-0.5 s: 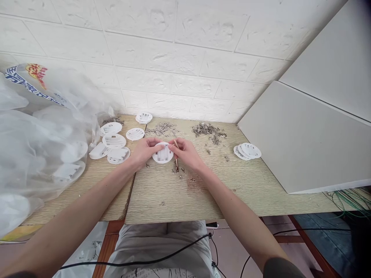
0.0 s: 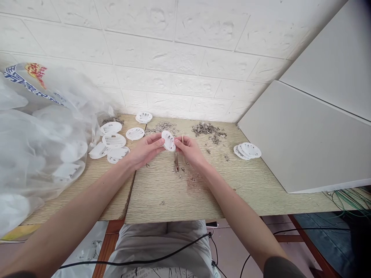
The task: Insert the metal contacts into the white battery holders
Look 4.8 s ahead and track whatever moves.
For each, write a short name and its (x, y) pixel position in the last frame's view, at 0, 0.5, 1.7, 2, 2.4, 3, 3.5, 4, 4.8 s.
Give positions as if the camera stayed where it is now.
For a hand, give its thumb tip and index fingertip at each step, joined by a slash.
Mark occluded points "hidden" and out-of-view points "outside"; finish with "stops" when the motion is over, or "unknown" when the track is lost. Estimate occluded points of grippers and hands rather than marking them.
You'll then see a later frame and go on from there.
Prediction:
thin wooden stick: (183, 140) (174, 144) (172, 146) (173, 146) (173, 146) (175, 145) (173, 146) (175, 145) (175, 152)
left hand: (166, 139)/(171, 135) (164, 135)/(169, 140) (168, 139)/(172, 143) (167, 137)/(171, 142) (169, 137)/(173, 143) (166, 136)/(171, 142) (167, 136)/(171, 142) (167, 135)/(170, 141) (166, 145)/(166, 146)
right hand: (174, 139)/(174, 141) (175, 143)/(174, 151) (173, 147)/(170, 150) (174, 146)/(171, 146) (175, 146)/(170, 147) (177, 144)/(173, 146) (176, 147)/(172, 150) (175, 145)/(171, 146) (171, 144)/(171, 150)

